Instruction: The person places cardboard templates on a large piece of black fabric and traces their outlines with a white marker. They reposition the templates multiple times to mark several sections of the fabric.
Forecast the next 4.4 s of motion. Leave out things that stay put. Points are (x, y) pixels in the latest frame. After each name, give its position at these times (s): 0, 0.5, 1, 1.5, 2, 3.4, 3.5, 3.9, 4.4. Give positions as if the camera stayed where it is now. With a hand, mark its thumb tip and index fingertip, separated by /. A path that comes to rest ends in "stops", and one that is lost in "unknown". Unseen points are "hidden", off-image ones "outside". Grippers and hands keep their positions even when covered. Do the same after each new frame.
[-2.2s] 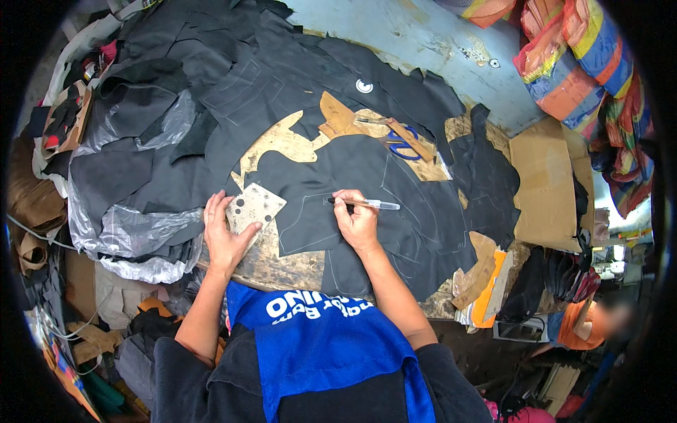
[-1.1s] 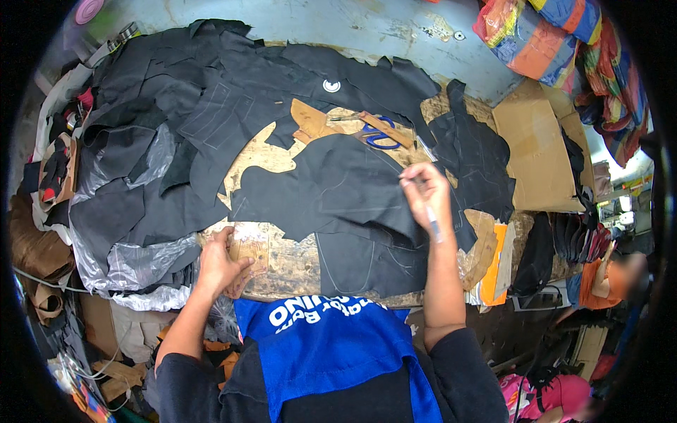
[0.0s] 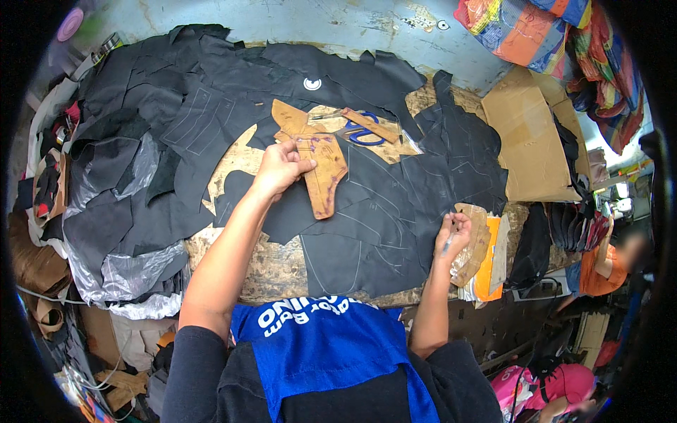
white marker pen: (447, 241) (444, 238) (419, 211) (339, 172) (323, 122) (363, 170) (349, 184) (318, 221) (371, 165)
cardboard template, white on one side: (322, 169) (324, 168) (326, 169) (324, 164) (315, 164) (325, 169) (324, 169) (326, 167) (258, 195)
left hand: (312, 164)/(308, 146) (321, 169)/(309, 143) (374, 225)/(347, 187) (374, 228)/(358, 189) (342, 199)/(339, 184) (324, 187)/(328, 163) (325, 183)/(329, 164) (324, 177)/(328, 164) (272, 221)/(259, 205)
right hand: (447, 215)/(454, 214) (449, 216)/(452, 214) (379, 195)/(377, 188) (317, 196)/(321, 194) (304, 135)/(307, 135) (346, 172)/(350, 174) (337, 181)/(341, 182) (308, 215)/(312, 213) (346, 161)/(348, 163)

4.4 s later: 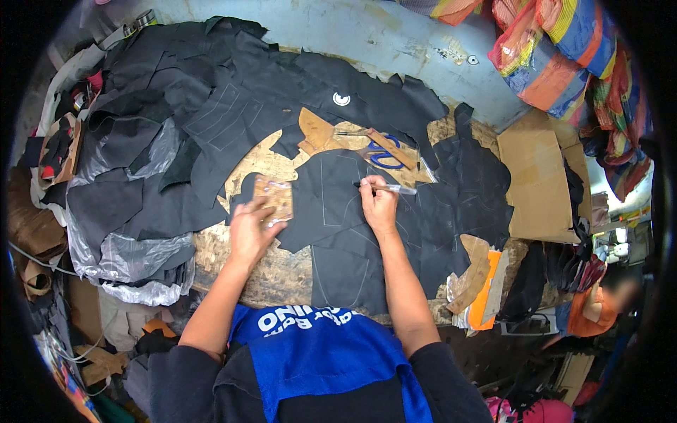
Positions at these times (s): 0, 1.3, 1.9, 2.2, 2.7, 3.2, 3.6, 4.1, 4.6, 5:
white marker pen: (387, 187) (426, 172) (398, 244) (408, 211) (293, 181) (280, 168) (323, 154) (352, 179) (343, 243) (297, 210)
cardboard template, white on one side: (273, 200) (260, 235) (299, 214) (298, 208) (313, 206) (314, 204) (299, 210) (300, 207) (301, 207) (311, 206)
rounded black fabric piece: (330, 196) (399, 152) stops
left hand: (283, 228)/(272, 210) (252, 255)/(244, 235) (321, 265)/(310, 227) (322, 258)/(309, 220) (324, 257)/(312, 222) (325, 257)/(313, 220) (325, 256)/(313, 219) (324, 256)/(311, 220) (318, 249)/(312, 218) (277, 161)/(291, 170)
right hand: (364, 179)/(365, 181) (435, 162)/(442, 159) (388, 210)/(386, 202) (373, 199)/(367, 192) (266, 200)/(271, 200) (261, 187)/(266, 186) (300, 176)/(304, 176) (327, 187)/(330, 187) (327, 236)/(330, 233) (270, 213)/(272, 207)

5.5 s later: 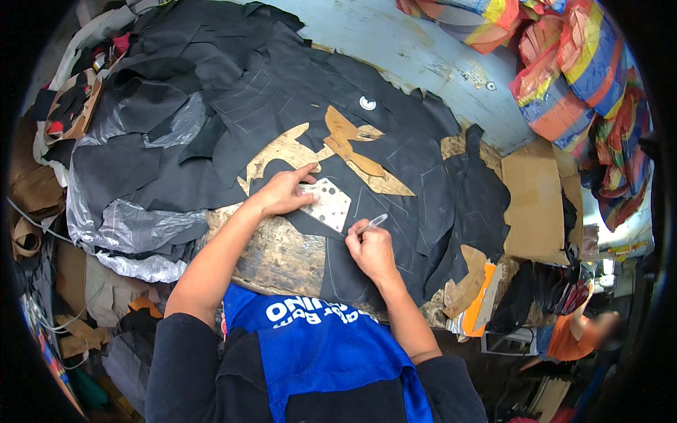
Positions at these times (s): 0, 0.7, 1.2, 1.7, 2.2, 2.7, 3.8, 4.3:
white marker pen: (370, 224) (374, 196) (363, 247) (394, 303) (410, 309) (402, 308) (405, 289) (408, 288)
cardboard template, white on one side: (324, 202) (307, 254) (295, 271) (334, 267) (390, 270) (378, 278) (374, 258) (382, 250)
notched black fabric piece: (307, 220) (307, 220) (307, 220) (307, 220) (311, 199) (326, 187) (363, 142) (363, 142)
plain angular black fabric piece: (114, 172) (114, 172) (114, 172) (114, 172) (114, 172) (114, 172) (114, 172) (184, 215)
long black fabric piece with white round logo: (186, 186) (186, 186) (186, 186) (186, 186) (186, 186) (186, 186) (204, 193) (264, 252)
left hand: (315, 195)/(313, 167) (297, 266)/(294, 234) (272, 272)/(284, 267) (303, 259)/(309, 247) (297, 196)/(278, 164) (318, 158)/(308, 148) (208, 212)/(199, 182) (305, 287)/(306, 265)
right hand: (349, 227)/(351, 230) (347, 191)/(348, 194) (337, 233)/(336, 230) (353, 281)/(361, 270) (402, 286)/(410, 283) (398, 289)/(403, 284) (395, 269)/(398, 264) (399, 267)/(404, 260)

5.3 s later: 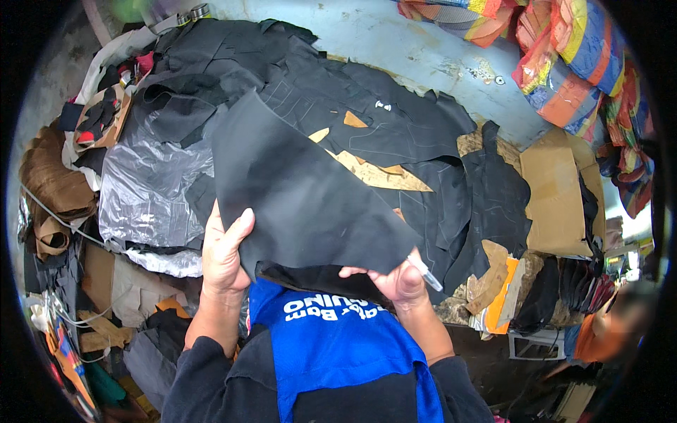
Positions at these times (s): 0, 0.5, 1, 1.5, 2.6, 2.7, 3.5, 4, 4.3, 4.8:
white marker pen: (423, 271) (478, 258) (486, 262) (437, 250) (349, 279) (344, 280) (440, 290) (465, 282) (421, 274) (417, 284)
cardboard template, white on one side: (399, 215) (399, 215) (399, 215) (399, 215) (399, 215) (399, 215) (399, 215) (398, 231) (398, 237) (406, 243)
plain angular black fabric piece: (301, 196) (312, 192) (334, 205) (327, 254) (409, 109) stops
long black fabric piece with white round logo: (203, 198) (203, 198) (203, 198) (203, 198) (250, 241) (248, 242) (256, 242) (276, 243) (304, 225) (310, 229)
left hand: (248, 212)/(245, 179) (243, 215)/(219, 165) (249, 210)/(229, 162) (274, 260)/(268, 238) (181, 187)/(180, 169) (180, 186)/(180, 169) (111, 179)/(106, 158) (109, 168)/(107, 147) (213, 182)/(188, 162) (307, 280)/(311, 262)
right hand: (393, 260)/(370, 215) (423, 227)/(427, 204) (433, 231)/(439, 205) (387, 241)/(386, 222) (337, 271)/(345, 258) (333, 272)/(340, 258) (391, 272)/(416, 258) (418, 265)/(445, 251) (400, 256)/(410, 248) (418, 264)/(428, 258)

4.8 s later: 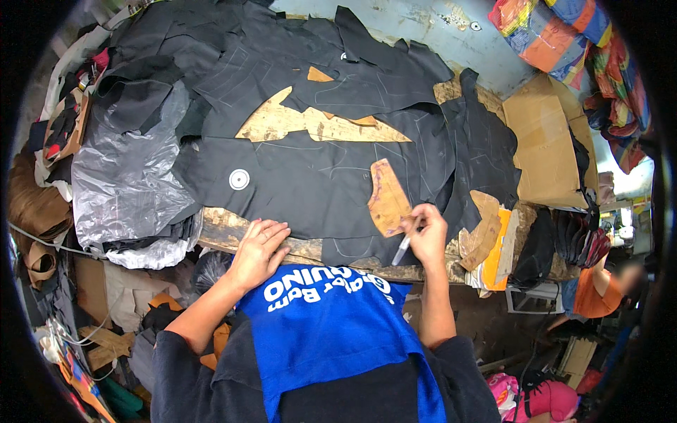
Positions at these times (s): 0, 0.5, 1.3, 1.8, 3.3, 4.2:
white marker pen: (405, 243) (358, 232) (366, 235) (350, 232) (429, 208) (321, 158)
cardboard template, white on one side: (388, 200) (317, 204) (314, 194) (317, 194) (317, 202) (299, 200)
left hand: (286, 251)/(287, 231) (337, 270)/(338, 247) (286, 186)/(280, 177) (312, 203)/(304, 208) (344, 262)/(334, 223) (343, 267)/(336, 220)
right hand: (404, 221)/(413, 214) (343, 212)/(349, 201) (357, 212)/(367, 205) (331, 215)/(339, 200) (395, 200)/(387, 192) (299, 169)/(302, 169)

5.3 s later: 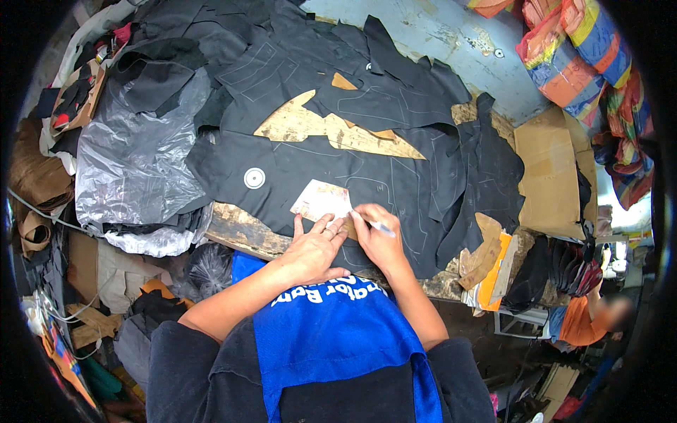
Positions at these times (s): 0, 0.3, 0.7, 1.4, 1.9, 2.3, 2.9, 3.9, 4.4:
white marker pen: (376, 225) (370, 264) (344, 222) (419, 236) (372, 201) (369, 203) (458, 292) (435, 236) (392, 280)
cardboard template, white on one side: (324, 204) (328, 207) (328, 202) (336, 211) (325, 242) (326, 242) (409, 226) (485, 256) (485, 256)
long black fabric piece with white round logo: (281, 194) (281, 194) (281, 194) (281, 194) (281, 194) (281, 194) (340, 200) (347, 215) (322, 237)
left hand: (344, 275)/(342, 231) (340, 274)/(342, 232) (313, 171)/(321, 174) (325, 232)/(333, 198) (319, 266)/(318, 238) (318, 264)/(315, 239) (310, 257)/(308, 229) (263, 191)/(243, 174) (240, 215)/(238, 210)
right hand: (356, 212)/(359, 212) (360, 247)/(364, 244) (310, 220)/(310, 215) (381, 233)/(383, 232) (338, 196)/(340, 194) (338, 193)/(340, 192) (423, 253)/(432, 247) (418, 219)/(428, 201) (378, 272)/(376, 260)

